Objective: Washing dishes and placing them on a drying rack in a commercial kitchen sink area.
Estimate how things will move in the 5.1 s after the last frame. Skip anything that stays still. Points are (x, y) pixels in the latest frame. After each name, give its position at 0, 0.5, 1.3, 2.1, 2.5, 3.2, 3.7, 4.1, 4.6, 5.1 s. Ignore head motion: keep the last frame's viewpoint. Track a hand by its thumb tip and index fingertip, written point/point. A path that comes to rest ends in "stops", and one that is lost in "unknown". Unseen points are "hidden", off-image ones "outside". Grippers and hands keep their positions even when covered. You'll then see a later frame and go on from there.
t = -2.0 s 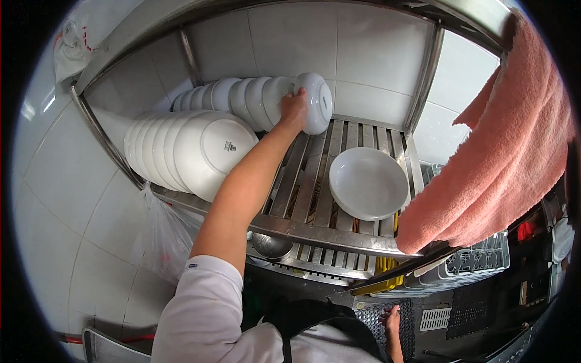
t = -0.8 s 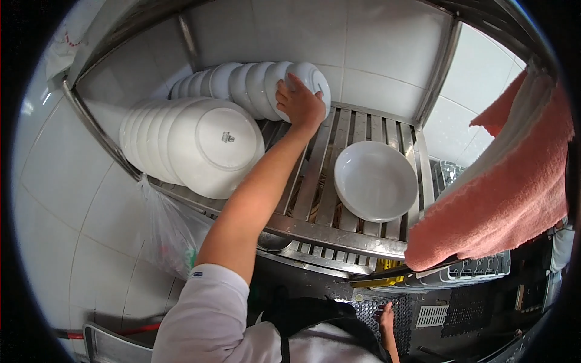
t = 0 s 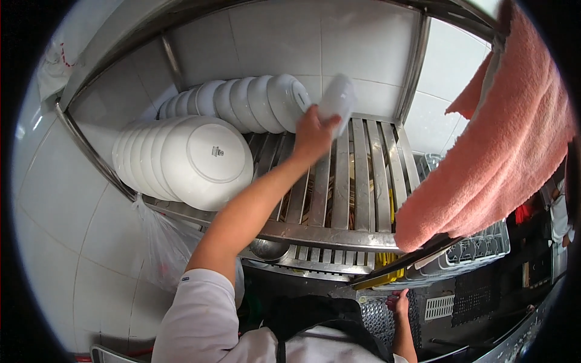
white shallow bowl: (337, 106) (316, 105) hidden hidden hidden hidden (300, 99) stops
white shallow bowl: hidden hidden hidden hidden outside outside outside outside (344, 272) (331, 98)
left hand: (336, 119)/(321, 113) (310, 90)/(302, 93) (287, 94)/(270, 93) (261, 114)/(261, 113) (345, 275)/(343, 273) (350, 318)/(356, 312) outside/(384, 360) (381, 337)/(428, 304) (298, 276)/(280, 266) (341, 93)/(318, 90)
right hand: (406, 288)/(392, 295) (405, 301)/(390, 306) (393, 293)/(386, 298) (393, 286)/(384, 290) (417, 290)/(399, 284) outside outside outside (397, 351)/(441, 313) (415, 348)/(423, 327)

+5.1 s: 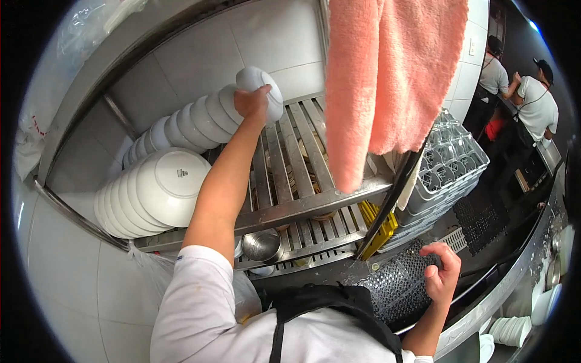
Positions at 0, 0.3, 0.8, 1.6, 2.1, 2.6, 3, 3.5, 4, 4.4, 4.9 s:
left hand: (268, 86)/(249, 92) (271, 92)/(254, 98) (261, 97)/(238, 90) (346, 245)/(355, 240) (410, 268)/(413, 262) (494, 300)/(499, 273) (490, 302)/(501, 271) (491, 303)/(504, 272) outside outside unknown
right hand: (425, 270)/(427, 251) (447, 269)/(438, 258) (440, 263)/(431, 255) (421, 263)/(416, 250) outside outside outside outside outside outside unknown

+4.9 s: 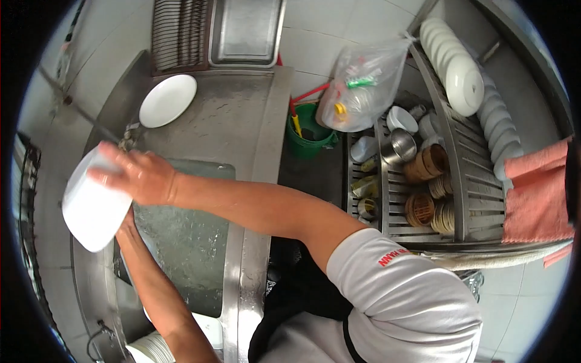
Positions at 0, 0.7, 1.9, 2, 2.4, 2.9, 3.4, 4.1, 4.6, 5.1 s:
small deep white bowl: (96, 198) (410, 109) (409, 122) (410, 118) (409, 112) (409, 112) (409, 112) (409, 112) hidden hidden
small steel pot: (399, 147) (399, 147) (399, 147) (399, 147) (403, 143) (389, 173) (372, 200) (405, 224) hidden hidden
left hand: (95, 176)/(102, 159) (189, 199)/(182, 200) (196, 191)/(188, 183) (190, 197)/(183, 187) (189, 205)/(176, 200) (196, 219)/(186, 211) (201, 251)/(193, 242) (190, 291)/(181, 288) (214, 344)/(207, 347) (179, 324)/(179, 320)
right hand: (121, 183)/(94, 175) (410, 123)/(410, 123) (416, 137)/(413, 140) (415, 131)/(411, 135) (390, 145)/(396, 144) (382, 192)/(380, 185) (362, 225)/(361, 219) (351, 186)/(362, 173) (187, 205)/(191, 201) (169, 331)/(176, 332)

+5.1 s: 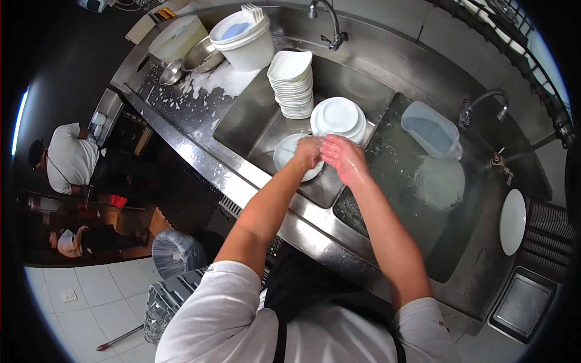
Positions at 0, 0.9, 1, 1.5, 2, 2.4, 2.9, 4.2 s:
white shallow bowl: (296, 157) (297, 152) (293, 140) (280, 132) (286, 101) (288, 109) (299, 121) (289, 110)
blue sponge: (234, 31) (234, 31) (234, 31) (240, 20) (267, 106) (294, 124) (288, 94) hidden
left hand: (325, 136)/(329, 138) (289, 139)/(291, 137) (284, 130)/(286, 128) (251, 128)/(261, 124) (250, 97)/(261, 94) (257, 105)/(265, 99) (263, 112)/(276, 110) (258, 131)/(258, 112)
right hand: (333, 136)/(326, 138) (251, 56)/(256, 48) (230, 32)/(241, 21) (238, 22)/(242, 11) (260, 117)/(265, 97) (287, 135)/(286, 116) (279, 108)/(283, 84) (298, 120)/(305, 114)

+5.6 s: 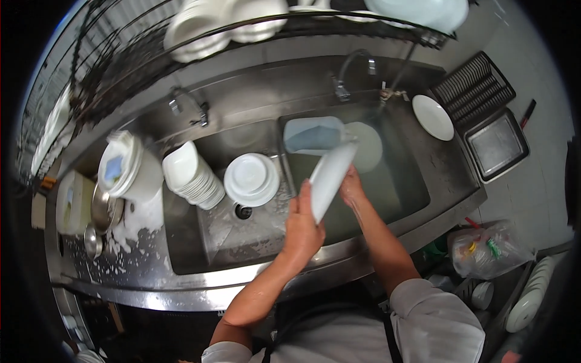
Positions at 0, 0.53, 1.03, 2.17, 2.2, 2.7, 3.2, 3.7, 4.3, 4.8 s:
white shallow bowl: (331, 180) (335, 201) (365, 180) (503, 246) (504, 250) (527, 328) hidden hidden hidden hidden
left hand: (314, 220)/(303, 183) (313, 213)/(309, 209) (365, 178)/(369, 178) (504, 249)/(505, 235) (504, 259)/(508, 243) (522, 327)/(527, 323) unknown
right hand: (333, 164)/(331, 158) (355, 186)/(353, 186) (370, 154)/(375, 138) (497, 266)/(497, 253) (497, 273)/(498, 259) (423, 309)/(412, 309) (327, 319)/(315, 313) (321, 327)/(312, 319) (316, 334)/(308, 327) (336, 341)/(326, 335)

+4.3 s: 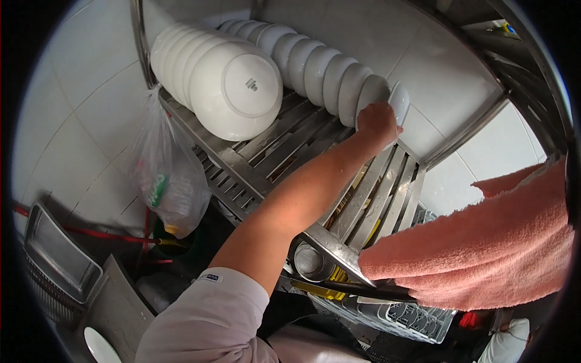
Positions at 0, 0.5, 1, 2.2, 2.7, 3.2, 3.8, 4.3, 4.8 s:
white shallow bowl: (396, 113) (384, 116) hidden hidden hidden hidden hidden hidden hidden
left hand: (401, 131)/(383, 116) (385, 131)/(358, 118) (247, 303)/(220, 287) outside outside outside outside outside outside
right hand: (342, 330)/(338, 333) (340, 314)/(338, 322) (311, 281)/(311, 294) unknown

